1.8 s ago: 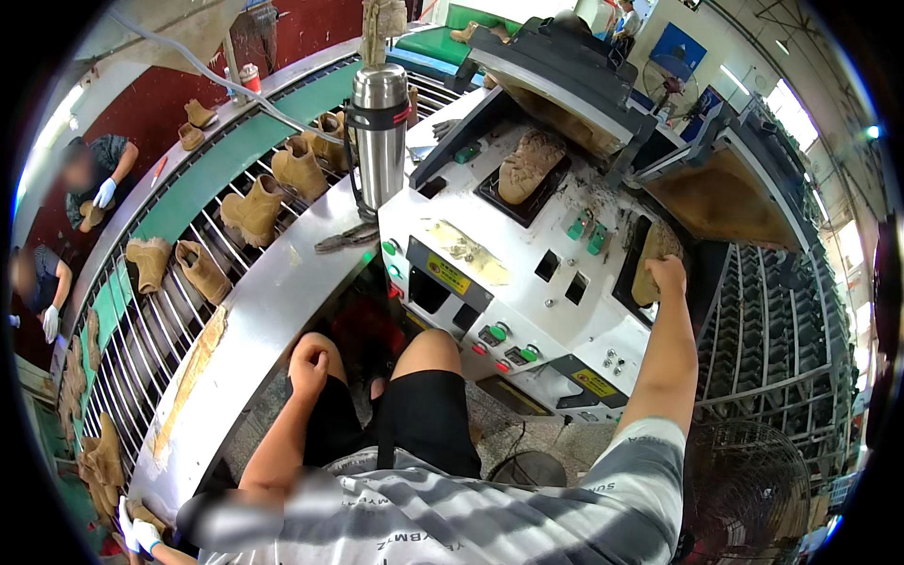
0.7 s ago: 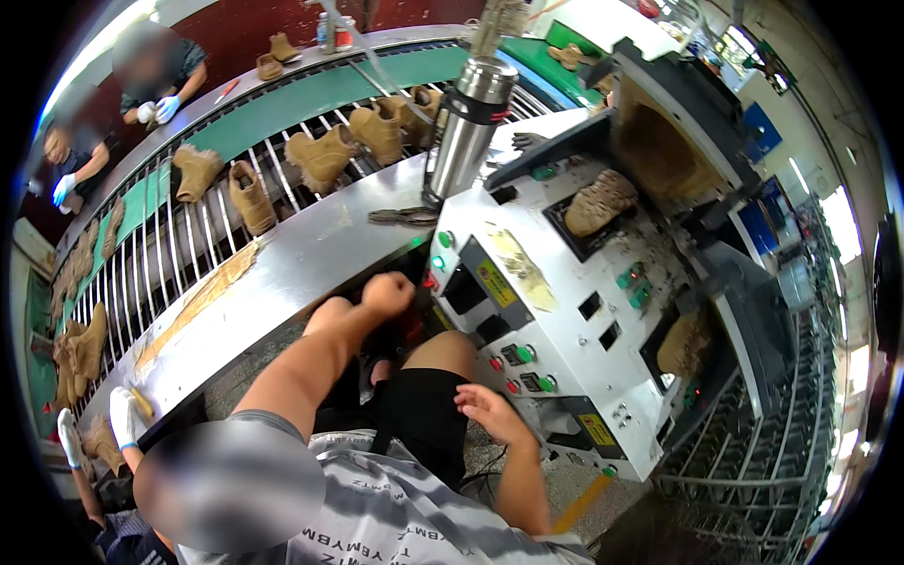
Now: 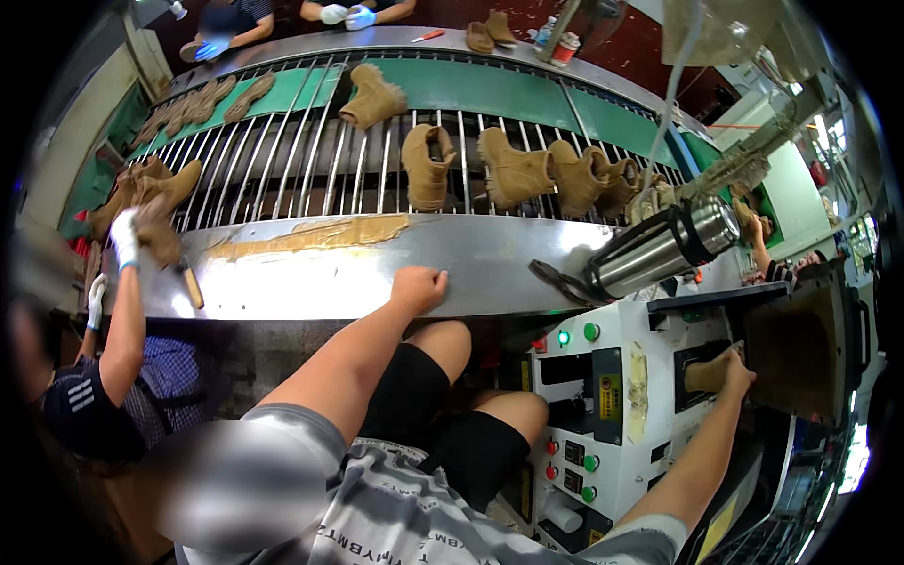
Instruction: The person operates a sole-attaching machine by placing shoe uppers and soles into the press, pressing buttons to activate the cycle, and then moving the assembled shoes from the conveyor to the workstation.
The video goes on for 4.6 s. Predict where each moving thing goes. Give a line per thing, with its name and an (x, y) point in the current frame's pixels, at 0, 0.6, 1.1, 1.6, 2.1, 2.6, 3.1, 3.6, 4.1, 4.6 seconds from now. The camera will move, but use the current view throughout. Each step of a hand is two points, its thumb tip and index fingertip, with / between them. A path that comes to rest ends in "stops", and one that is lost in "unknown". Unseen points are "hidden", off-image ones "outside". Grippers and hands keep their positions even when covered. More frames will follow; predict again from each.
tan suede boot: (712, 373) (687, 406) (383, 232) (385, 153) (393, 158) stops
tan suede boot: hidden (301, 155) (301, 155) (301, 155) (301, 155) (302, 148) (307, 242) (539, 404) (727, 377) (711, 372)
left hand: (445, 274)/(435, 283) (452, 292)/(448, 289) (328, 242)/(354, 229) (395, 173)/(367, 158) (388, 185)/(354, 162) (295, 156)/(301, 159) (272, 218)/(284, 233) (447, 330)/(441, 329) (414, 268)/(399, 277) (411, 265)/(399, 275)
right hand: (728, 354)/(747, 374) (647, 378)/(663, 390) (393, 326)/(409, 299) (421, 361)/(429, 350) (522, 457)/(522, 457) (507, 469)/(507, 468) (419, 366)/(408, 338) (554, 436)/(572, 393) (746, 369)/(760, 386) (722, 358)/(728, 371)

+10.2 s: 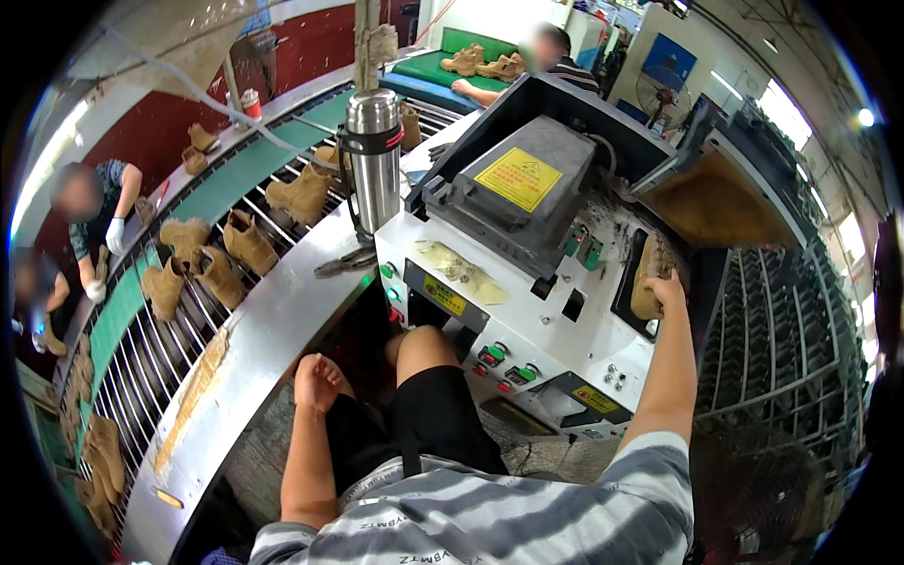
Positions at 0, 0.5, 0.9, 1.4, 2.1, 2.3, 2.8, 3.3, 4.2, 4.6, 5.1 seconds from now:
tan suede boot: (654, 274) (681, 318) (423, 286) (140, 364) (155, 341) stops
tan suede boot: (162, 288) (162, 288) (162, 288) (162, 288) (162, 288) (169, 271) (170, 314) (409, 332) (662, 275) stops
left hand: (316, 353)/(317, 370) (344, 357)/(347, 362) (334, 368)/(357, 313) (145, 373)/(141, 373) (192, 298)/(164, 289) (191, 293)/(170, 275) (166, 333)/(173, 330) (368, 384)/(396, 344) (360, 375)/(358, 374) (357, 371)/(357, 370) (498, 395)/(495, 394)
right hand: (649, 282)/(676, 267) (641, 328)/(679, 337) (418, 362)/(449, 309) (398, 373)/(398, 366) (404, 371)/(407, 372) (400, 374)/(405, 374) (388, 384)/(390, 379) (456, 371)/(459, 307) (670, 262)/(689, 258) (650, 269)/(673, 272) (648, 438)/(640, 442)

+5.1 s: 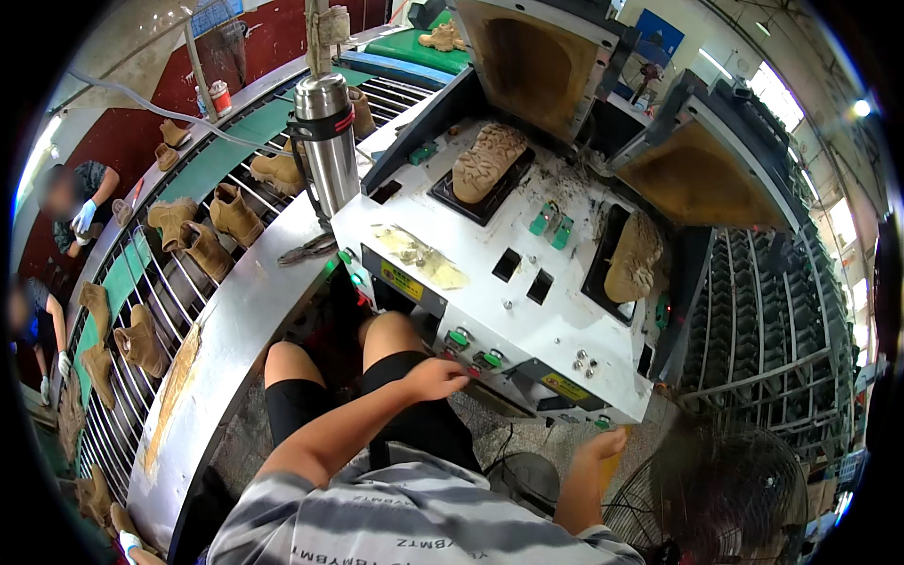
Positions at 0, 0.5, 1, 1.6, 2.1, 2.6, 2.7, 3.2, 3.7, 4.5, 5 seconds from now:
tan suede boot: (487, 161) (487, 161) (481, 163) (500, 163) (341, 239) (159, 297) (160, 295) (175, 282) stops
tan suede boot: (172, 220) (172, 220) (172, 220) (172, 220) (172, 220) (172, 220) (172, 220) (172, 220) (190, 204) (178, 303) (367, 325)
left hand: (464, 380)/(463, 378) (375, 322)/(375, 324) (241, 338)/(243, 348) (240, 335)/(242, 344) (263, 327)/(279, 309) (154, 301)/(151, 298) (164, 298)/(156, 300) (203, 276)/(186, 266) (198, 218)/(200, 226) (170, 262)/(172, 281) (279, 338)/(284, 345)
right hand: (626, 425)/(617, 428) (476, 410)/(479, 404) (469, 152)/(516, 141) (474, 193)/(529, 179) (338, 283)/(358, 255) (344, 344)/(346, 334) (358, 355)/(361, 353) (360, 347)/(364, 348) (369, 349)/(373, 347) (323, 320)/(294, 322) (421, 333)/(402, 306)

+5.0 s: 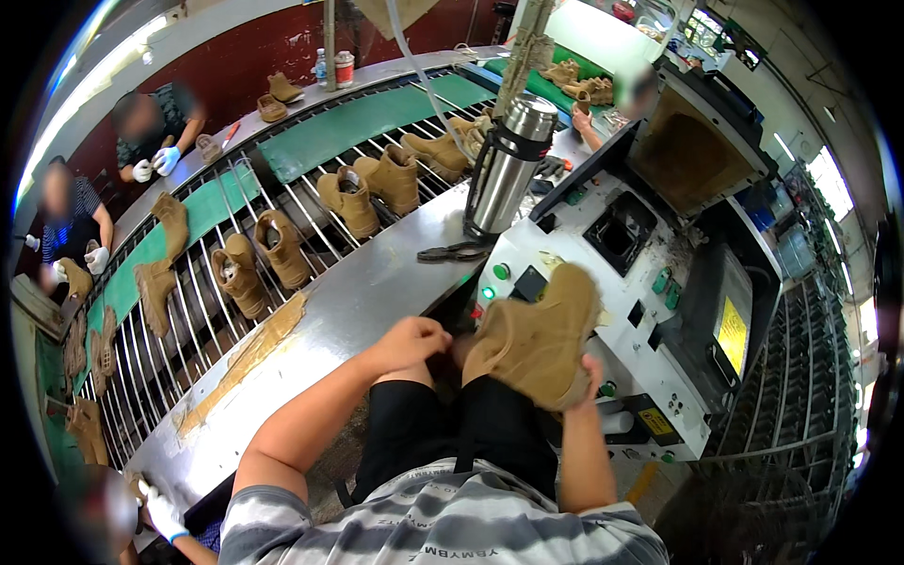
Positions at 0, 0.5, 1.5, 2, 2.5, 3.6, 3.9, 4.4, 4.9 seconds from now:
tan suede boot: hidden hidden (716, 325) (716, 325) (716, 325) (732, 357) (700, 360) (254, 340) (209, 305)
tan suede boot: (538, 343) (646, 226) (625, 219) (626, 219) (627, 222) hidden hidden hidden hidden
left hand: (445, 339)/(445, 347) (384, 313)/(379, 321) (380, 311)/(376, 320) (378, 312)/(375, 321) (415, 316)/(403, 310) (443, 363)/(443, 363) (487, 382)/(491, 370) (238, 388)/(250, 361) (224, 308)/(211, 310)
right hand: (586, 358)/(561, 332) (656, 206)/(666, 208) (608, 221)/(626, 207) (607, 223)/(625, 208) (691, 301)/(697, 294) (702, 367)/(728, 374) (661, 370)/(674, 370) (359, 416)/(352, 391) (297, 379)/(289, 359)

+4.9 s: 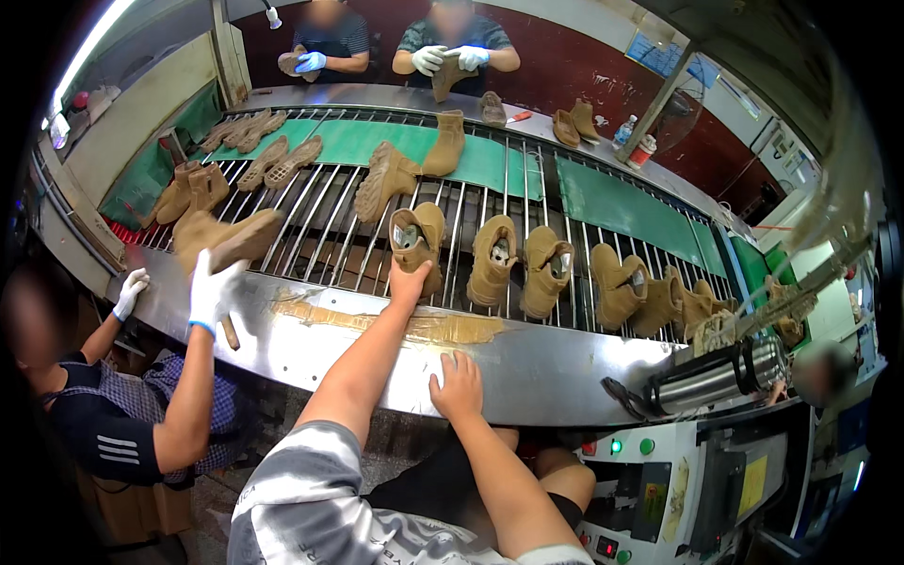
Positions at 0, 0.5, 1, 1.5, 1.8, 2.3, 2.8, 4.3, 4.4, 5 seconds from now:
tan suede boot: (417, 243) (445, 241) (452, 247) stops
tan suede boot: hidden (341, 247) (334, 242) (405, 256) (581, 465) outside outside outside stops
left hand: (428, 259)/(413, 248) (451, 279)/(434, 247) (383, 270)/(389, 251) (408, 238)/(381, 198) (547, 544)/(554, 515) (613, 540)/(630, 526) (603, 560)/(608, 554) (569, 526)/(567, 521) (575, 538)/(572, 533) (593, 525)/(591, 522)
right hand: (435, 377)/(446, 357) (436, 376)/(448, 356) (430, 375)/(443, 356) (400, 347)/(461, 320) (518, 428)/(581, 411) outside/(645, 553) outside outside outside outside

